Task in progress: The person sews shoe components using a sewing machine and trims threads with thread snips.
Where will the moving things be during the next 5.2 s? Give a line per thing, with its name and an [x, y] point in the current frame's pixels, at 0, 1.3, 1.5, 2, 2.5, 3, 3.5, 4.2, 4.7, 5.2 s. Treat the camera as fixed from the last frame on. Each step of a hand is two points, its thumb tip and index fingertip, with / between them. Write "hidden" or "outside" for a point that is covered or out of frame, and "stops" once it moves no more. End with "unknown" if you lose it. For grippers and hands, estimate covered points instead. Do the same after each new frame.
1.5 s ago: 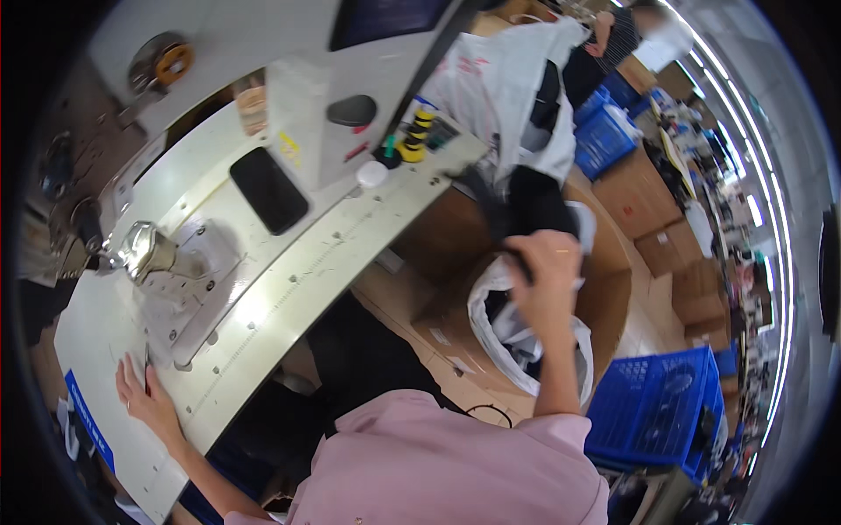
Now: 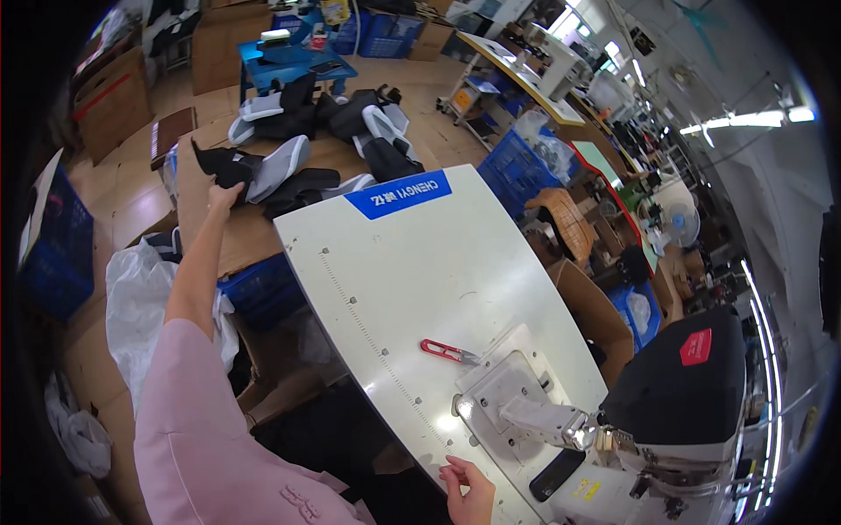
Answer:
black and grey shoe upper: [250, 171] [499, 349] [503, 339] [507, 388] [515, 424] [529, 411] [528, 422] [533, 445] stops
left hand: [244, 176]/[219, 179] [503, 300]/[519, 282] [557, 327]/[583, 319] [540, 367]/[557, 360] [523, 399]/[540, 400] [527, 391]/[551, 391] [535, 403]/[550, 405] [545, 418]/[566, 417] stops
right hand: [452, 469]/[454, 455] [518, 452]/[527, 435] [581, 431]/[580, 429] [573, 432]/[574, 434] [543, 453]/[543, 456] [533, 453]/[549, 450] [560, 457]/[564, 443] [541, 458]/[559, 438] [543, 457]/[564, 436] [550, 452]/[565, 438]

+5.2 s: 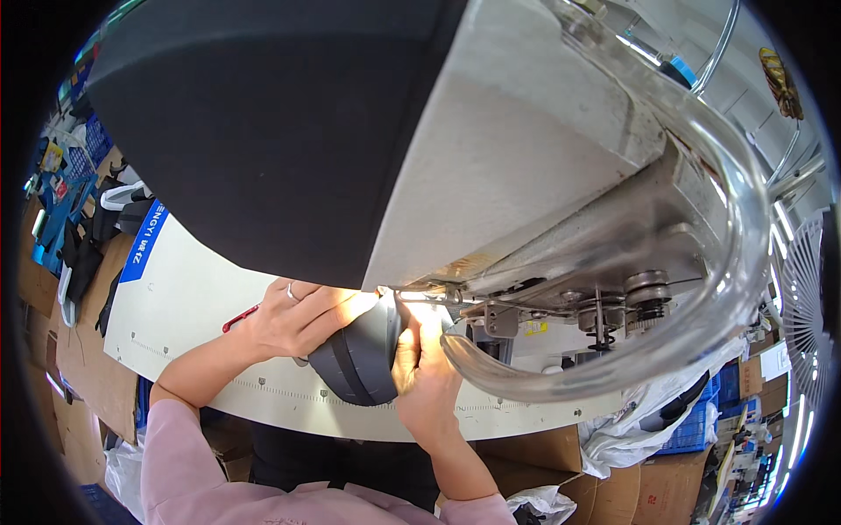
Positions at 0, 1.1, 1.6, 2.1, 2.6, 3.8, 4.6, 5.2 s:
black and grey shoe upper: [361, 352] [360, 351] [372, 339] [374, 328] [393, 318] [380, 309] [367, 287] [257, 339]
left hand: [342, 311]/[361, 297] [353, 337]/[369, 317] [344, 342]/[368, 326] [338, 313]/[364, 308] [344, 319]/[360, 315] [338, 308]/[354, 307] [350, 292]/[358, 276] [264, 395]/[230, 269]
right hand: [404, 337]/[402, 310] [397, 322]/[413, 306] [404, 317]/[420, 306] [410, 314]/[417, 301] [412, 334]/[420, 314] [411, 322]/[409, 321] [398, 311]/[409, 305] [318, 379]/[302, 342]

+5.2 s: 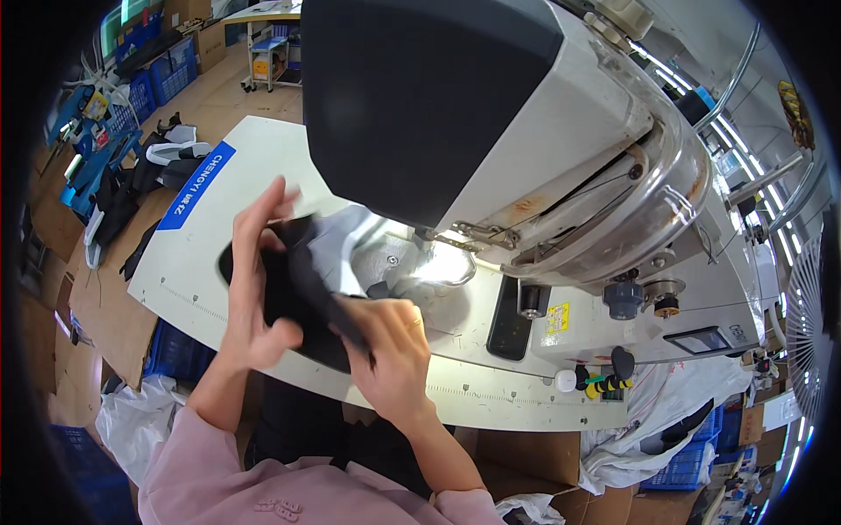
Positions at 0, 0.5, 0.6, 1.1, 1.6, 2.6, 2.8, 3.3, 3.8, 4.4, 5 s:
black and grey shoe upper: [309, 282] [325, 325] [337, 327] [388, 320] [393, 320] [391, 324] [392, 322] [385, 311] [404, 306] [402, 299] [409, 302]
left hand: [314, 325]/[300, 212] [231, 335]/[259, 312] [236, 314]/[263, 311] [385, 283]/[378, 271] [390, 272]/[387, 267] [390, 261]/[389, 262] [389, 261]/[387, 260] [371, 414]/[416, 340] [366, 388]/[389, 360] [380, 376]/[403, 350] [356, 365]/[408, 334]
right hand: [353, 336]/[349, 295] [384, 321]/[374, 313] [404, 312]/[399, 301] [435, 306]/[463, 292] [439, 308]/[443, 294] [436, 310]/[439, 293] [438, 306]/[441, 289] [432, 322]/[441, 303] [454, 343]/[429, 316] [466, 325]/[436, 302] [450, 333]/[437, 320]

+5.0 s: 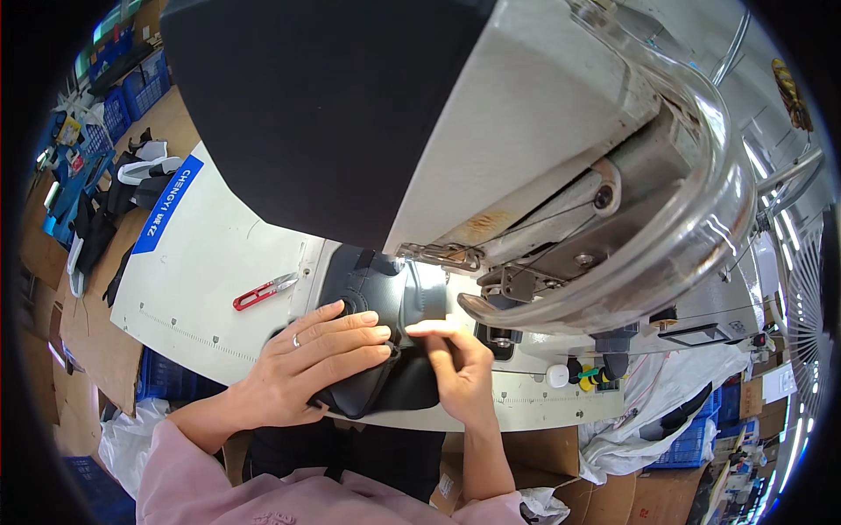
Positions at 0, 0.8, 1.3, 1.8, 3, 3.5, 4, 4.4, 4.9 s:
black and grey shoe upper: [381, 315] [384, 327] [389, 327] [385, 323] [387, 334] stops
left hand: [331, 386]/[380, 353] [311, 379]/[364, 346] [326, 378]/[371, 359] [341, 383]/[375, 362] [316, 359]/[366, 322] [321, 355]/[372, 336] [321, 344]/[371, 319] [317, 342]/[365, 307] [317, 341]/[369, 318]
right hand: [429, 342]/[414, 330] [424, 366]/[387, 333] [439, 351]/[414, 326] [441, 364]/[402, 335] [411, 341]/[400, 326] [410, 335]/[412, 317] [424, 320]/[424, 306] [414, 326]/[411, 304] [419, 316]/[427, 311]

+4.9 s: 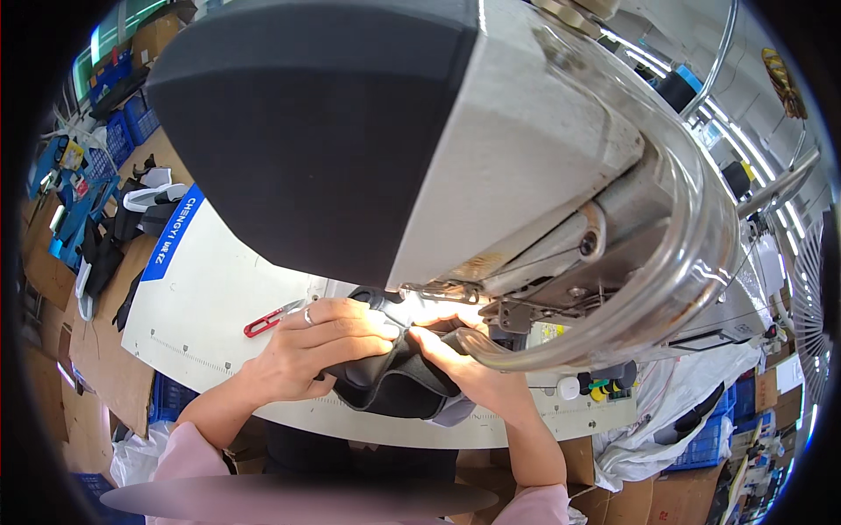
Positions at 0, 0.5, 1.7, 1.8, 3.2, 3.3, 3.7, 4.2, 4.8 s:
black and grey shoe upper: [392, 361] [408, 359] [345, 387] [340, 388] [365, 320] [363, 321] [364, 319] [369, 317] [384, 322]
left hand: [327, 367]/[377, 345] [338, 346]/[382, 321] [305, 334]/[307, 327] [301, 338]/[304, 334] [347, 330]/[359, 333] [343, 332]/[352, 336] [348, 343]/[357, 342] [348, 337]/[350, 345] [360, 316]/[359, 326]
right hand: [427, 338]/[434, 333] [452, 344]/[467, 335] [378, 378]/[382, 336] [374, 385]/[378, 335] [462, 299]/[470, 294] [460, 302]/[467, 297] [460, 293]/[465, 290] [465, 282]/[466, 283] [469, 278]/[467, 281]

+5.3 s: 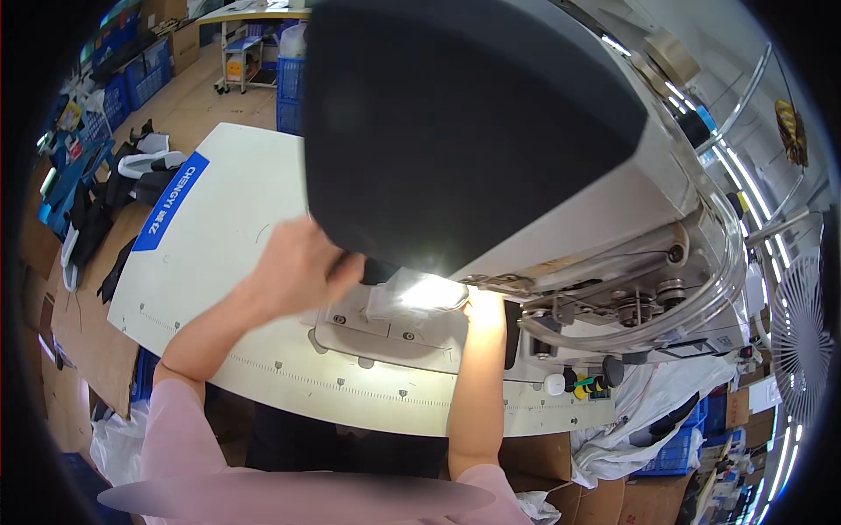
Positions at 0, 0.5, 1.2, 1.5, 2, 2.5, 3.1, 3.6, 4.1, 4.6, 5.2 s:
black and grey shoe upper: [374, 272] [283, 221] [385, 378] [373, 364] [367, 364] [364, 368] [375, 361] [406, 354] [384, 365] [366, 374] [421, 404]
red thread snips: [264, 301] [264, 301] hidden hidden hidden hidden hidden hidden [285, 382] [292, 343] [287, 292]
left hand: [353, 256]/[363, 236] [213, 140]/[234, 135] [392, 272]/[390, 252] [373, 257]/[379, 247] [369, 244]/[376, 232] [373, 234]/[378, 220] [375, 229]/[380, 215] [288, 304]/[292, 283] [291, 387]/[289, 368] [298, 348]/[290, 336] [289, 301]/[285, 290]
right hand: [484, 271]/[479, 276] [296, 278]/[303, 249] [408, 332]/[411, 331] [406, 323]/[416, 323] [402, 320]/[409, 319] [408, 318]/[417, 315] [410, 312]/[430, 314] [362, 388]/[367, 386] unknown

